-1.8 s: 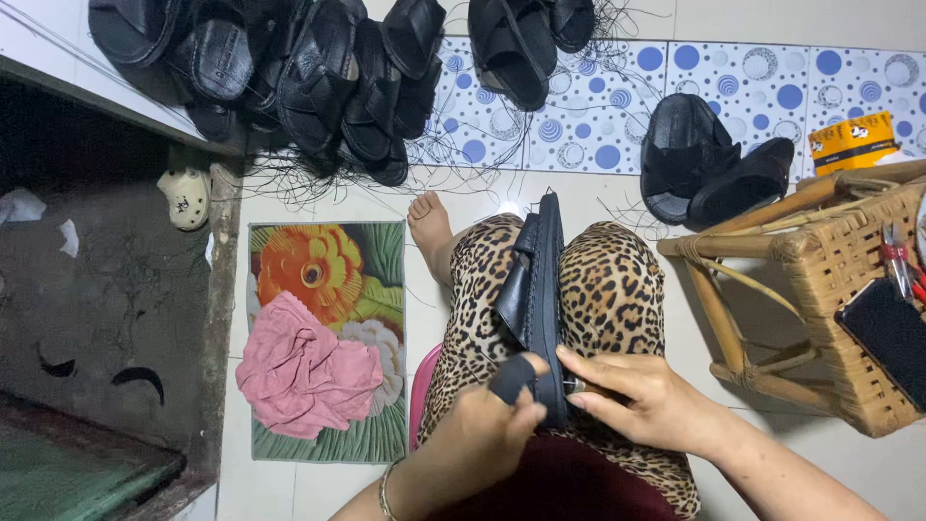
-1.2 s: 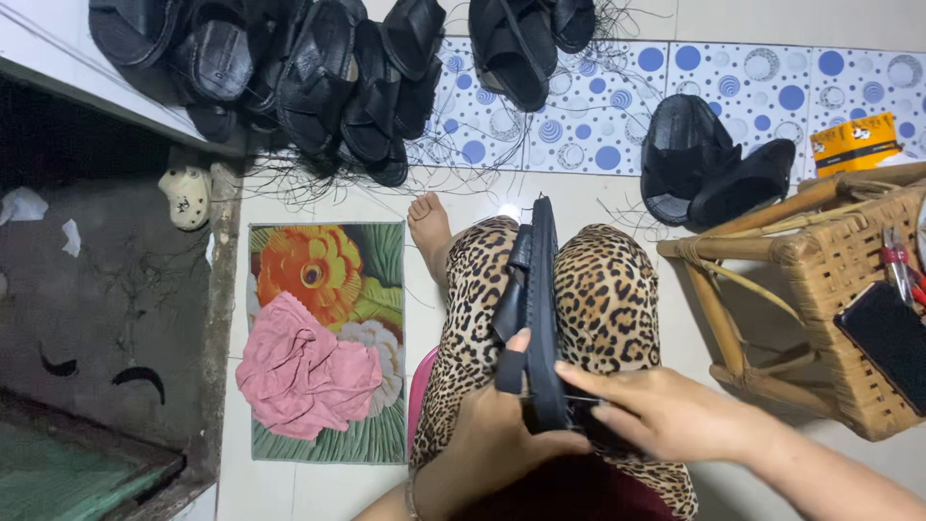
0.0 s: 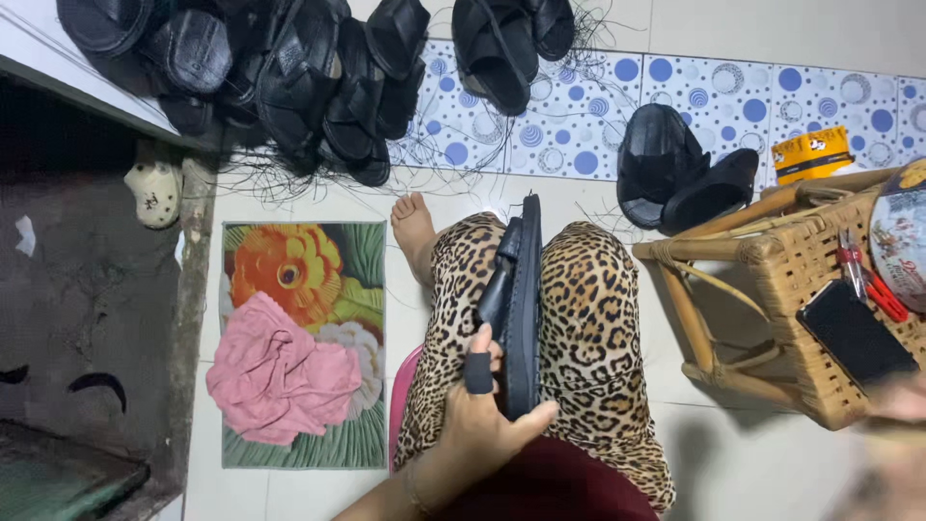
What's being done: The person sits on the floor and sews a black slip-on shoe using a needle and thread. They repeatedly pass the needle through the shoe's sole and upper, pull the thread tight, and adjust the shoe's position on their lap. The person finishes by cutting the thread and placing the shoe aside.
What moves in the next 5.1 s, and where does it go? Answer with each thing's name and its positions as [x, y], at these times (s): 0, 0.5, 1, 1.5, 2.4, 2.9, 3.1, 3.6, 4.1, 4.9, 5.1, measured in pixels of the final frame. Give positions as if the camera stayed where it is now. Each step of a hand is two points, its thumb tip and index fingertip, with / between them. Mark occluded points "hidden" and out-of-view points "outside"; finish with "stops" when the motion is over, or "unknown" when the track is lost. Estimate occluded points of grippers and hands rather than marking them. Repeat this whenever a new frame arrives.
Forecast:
black cross-strap sandal: [519, 304] [533, 303] [524, 300] [571, 298] [622, 434] [573, 290] [558, 308] [542, 312] [552, 308] [564, 306] [563, 304]
sewing awl with wooden handle: [611, 402] [634, 394] [682, 417] [656, 305] [644, 310] [635, 313] [611, 321] [648, 332] [617, 319] [608, 305] [604, 306]
black sewing thread: hidden hidden hidden hidden hidden [437, 297] [425, 317] [548, 309] stops
left hand: [553, 411]/[482, 329] [563, 392]/[534, 323] [543, 388]/[517, 324] [551, 414]/[584, 368] [563, 346]/[556, 315] [253, 327]/[253, 318] [231, 351]/[233, 352] [529, 333]/[497, 251] [571, 346]/[555, 241] [588, 333]/[563, 237] [586, 336]/[560, 237]
right hand: [704, 368]/[696, 348] [640, 382]/[609, 404] [680, 390]/[658, 417] [645, 257]/[638, 234] [569, 353]/[559, 348] [597, 292]/[617, 245] [575, 305]/[599, 266] [635, 342]/[607, 290] [632, 338]/[592, 307] [606, 317]/[609, 305] [600, 317]/[614, 306]

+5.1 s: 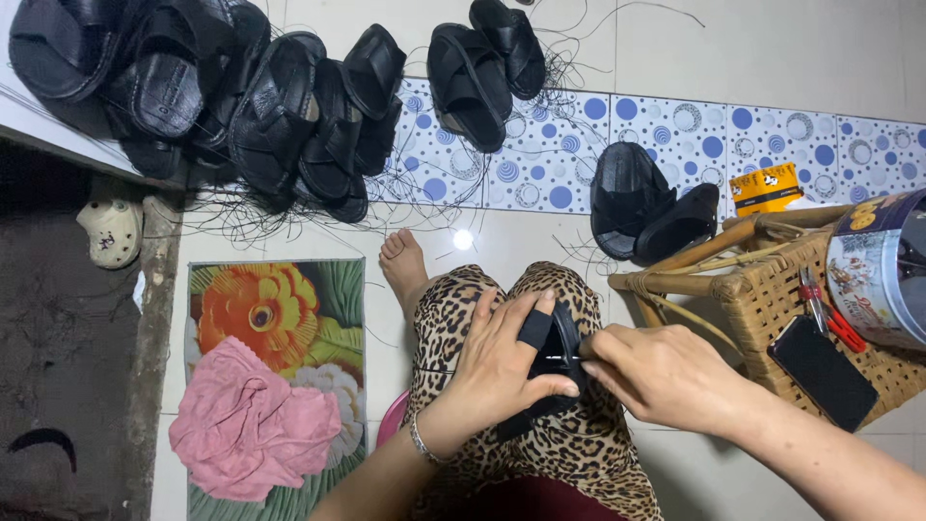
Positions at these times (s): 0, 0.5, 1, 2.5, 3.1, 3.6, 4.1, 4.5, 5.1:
sewing awl with wooden handle: [593, 360] [674, 388] [611, 377] [594, 361] [590, 361] [705, 380] [641, 398] [579, 399] [593, 381]
black sewing thread: [544, 377] [544, 377] [544, 377] [556, 378] [553, 363] [612, 370] [595, 359] [544, 378] [535, 371]
left hand: [578, 392]/[548, 294] [566, 390]/[543, 301] [565, 391]/[547, 301] [551, 388]/[533, 394] [537, 353]/[548, 345] [532, 346]/[541, 307] [530, 334]/[534, 313] [533, 365]/[543, 346] [486, 349]/[518, 345]
right hand: [590, 372]/[603, 360] [678, 411]/[629, 367] [630, 395]/[591, 366] [603, 371]/[588, 351] [595, 375]/[588, 349] [703, 393]/[670, 339] [632, 353]/[636, 380] [574, 392]/[570, 386] [595, 375]/[591, 332]

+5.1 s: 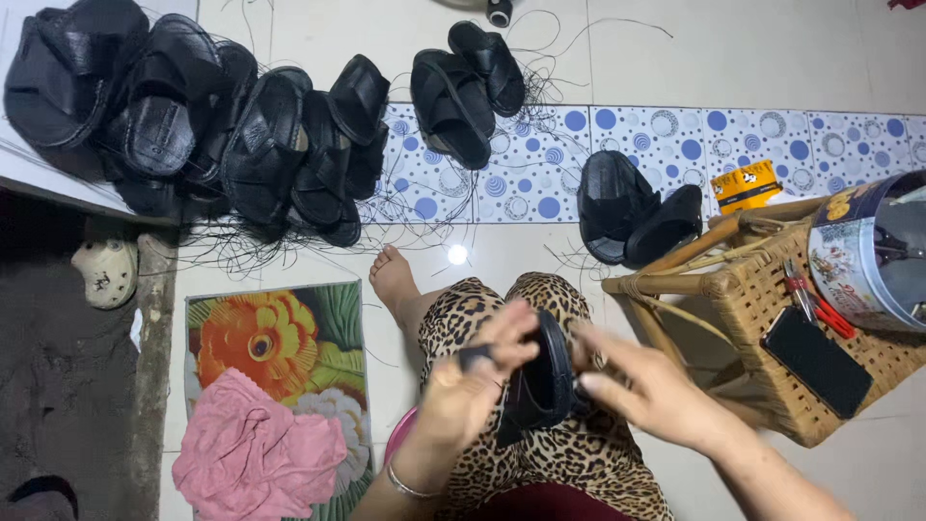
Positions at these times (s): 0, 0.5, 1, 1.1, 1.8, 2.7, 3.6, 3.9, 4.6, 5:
black cross-strap sandal: [540, 372] [540, 372] [540, 372] [540, 372] [568, 362] [563, 356] [570, 370] [570, 370] [566, 375] [564, 360]
sewing awl with wooden handle: [590, 385] [625, 375] [667, 337] [648, 378] [630, 377] [602, 364] [610, 370] [635, 377] [657, 406] [583, 400]
black sewing thread: [532, 379] [491, 362] [463, 365] [442, 372] [571, 368] hidden [573, 370] [559, 363] [589, 376] [554, 388]
left hand: [482, 361]/[513, 354] [405, 313]/[437, 329] [353, 348]/[360, 339] [314, 351]/[306, 371] [594, 388]/[562, 312] [588, 387]/[556, 350] [565, 377]/[563, 360] [534, 355]/[536, 333] [559, 371]/[524, 391] [550, 370]/[555, 356]
right hand: [592, 379]/[584, 337] [622, 310]/[621, 354] [654, 354]/[635, 288] [640, 390]/[601, 342] [646, 388]/[595, 361] [606, 375]/[598, 355] [609, 384]/[597, 357] [643, 389]/[601, 361] [625, 387]/[639, 412] [572, 400]/[556, 384]

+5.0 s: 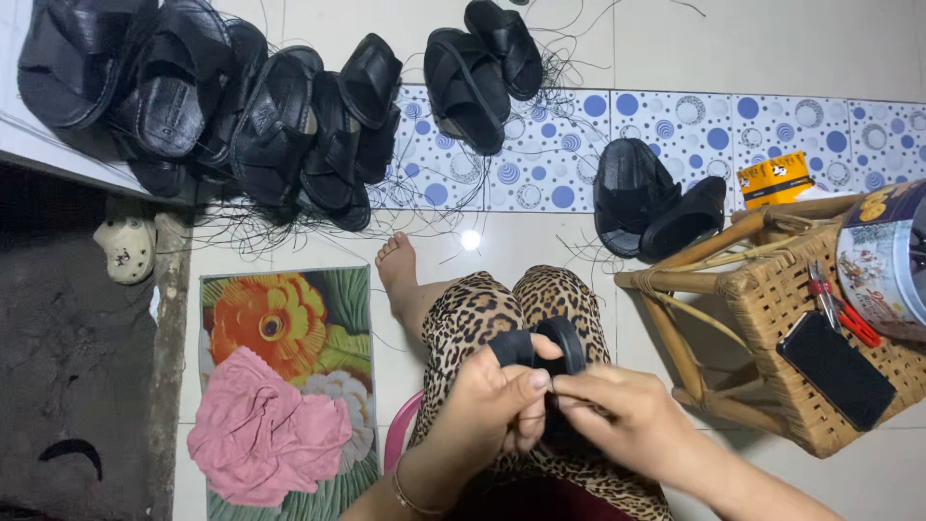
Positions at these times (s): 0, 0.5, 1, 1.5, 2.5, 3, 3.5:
sewing awl with wooden handle: [582, 401] [603, 400] [625, 398] [657, 353] [633, 368] [603, 357] [608, 360]
black sewing thread: [551, 388] [622, 356] [504, 357] [526, 357] [569, 356] hidden hidden
left hand: [547, 370]/[553, 356] [524, 432]/[496, 442] [380, 291]/[407, 305] [542, 382]/[544, 357] [589, 380]/[563, 311] [586, 382]/[561, 307] [573, 404]/[557, 405]
right hand: [570, 400]/[554, 384] [757, 284]/[752, 262] [616, 356]/[612, 394] [628, 354]/[611, 322] [653, 379]/[597, 346] [605, 373]/[598, 353] [610, 378]/[599, 352]

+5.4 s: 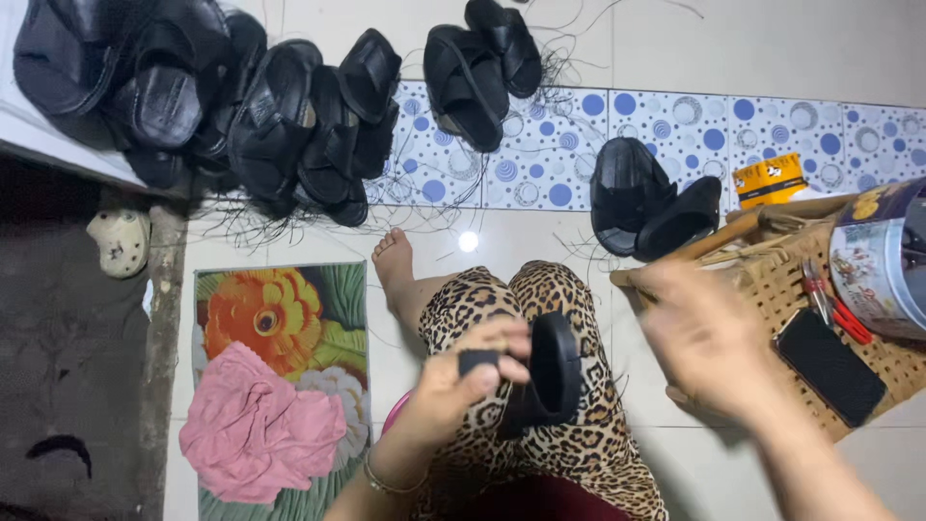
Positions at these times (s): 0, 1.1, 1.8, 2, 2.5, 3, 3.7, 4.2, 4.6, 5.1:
black cross-strap sandal: [544, 370] [548, 374] [558, 365] [550, 367] [558, 369] [570, 363] [574, 352] [565, 362] stops
sewing awl with wooden handle: hidden [618, 378] [620, 392] [662, 370] [624, 394] [631, 376] [610, 366] [607, 366] [606, 372] [698, 390]
black sewing thread: hidden [479, 351] [549, 390] [458, 371] [557, 385] hidden hidden [577, 376] [572, 373] [624, 382]
left hand: [496, 373]/[518, 380] [393, 336]/[390, 330] [521, 403]/[518, 401] [384, 378]/[377, 376] [569, 405]/[544, 331] [587, 394]/[561, 322] [592, 386]/[572, 313] [557, 386]/[554, 386] [560, 379]/[566, 360] [542, 357]/[549, 326]
right hand: [672, 322]/[667, 276] [561, 370]/[565, 320] [587, 370]/[609, 328] [665, 338]/[699, 285] [628, 414]/[595, 371] [642, 396]/[598, 362] [613, 376]/[606, 367] [624, 378]/[623, 375] [607, 387]/[598, 354] [673, 397]/[647, 341]

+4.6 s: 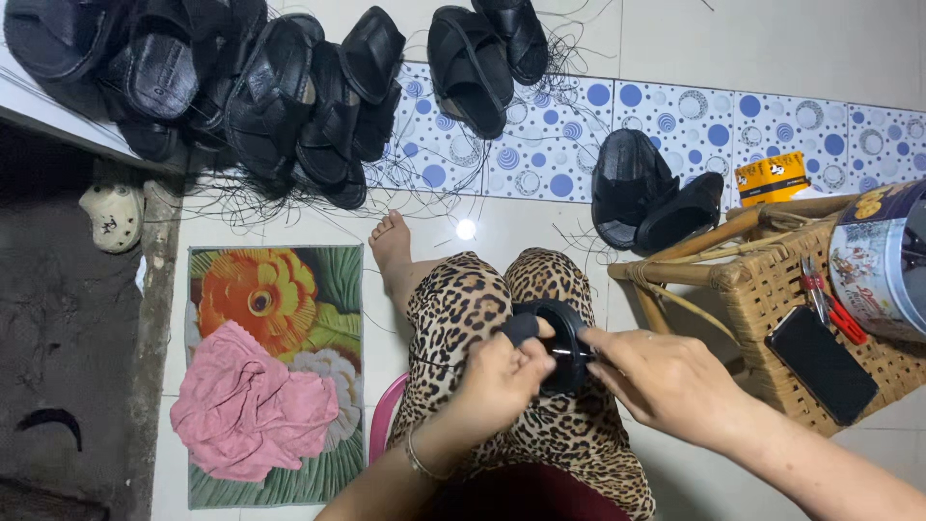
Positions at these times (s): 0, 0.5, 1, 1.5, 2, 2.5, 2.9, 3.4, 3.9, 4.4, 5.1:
sewing awl with wooden handle: [596, 355] [688, 374] [657, 382] [591, 394] [614, 391] [639, 389] [626, 359] [693, 325] [615, 358] [636, 348] [597, 342]
black sewing thread: [561, 355] [613, 364] [579, 367] [547, 373] [609, 341] [497, 340] [482, 329] [463, 336] [548, 337] [548, 337] hidden
left hand: [549, 361]/[556, 342] [532, 337]/[540, 307] [554, 362]/[530, 369] [535, 357]/[519, 383] [511, 411]/[473, 426] [357, 282]/[404, 281] [391, 281]/[425, 295] [339, 303]/[342, 300] [495, 330]/[475, 294] [582, 368]/[559, 300] [578, 370]/[554, 307]
right hand: [597, 369]/[588, 336] [662, 381]/[639, 325] [619, 381]/[612, 375] [586, 391]/[560, 371] [859, 253]/[865, 244] [606, 386]/[600, 395] [637, 282]/[624, 320] [681, 328]/[674, 256] [625, 376]/[581, 343] [668, 367]/[594, 342] [595, 357]/[592, 338]

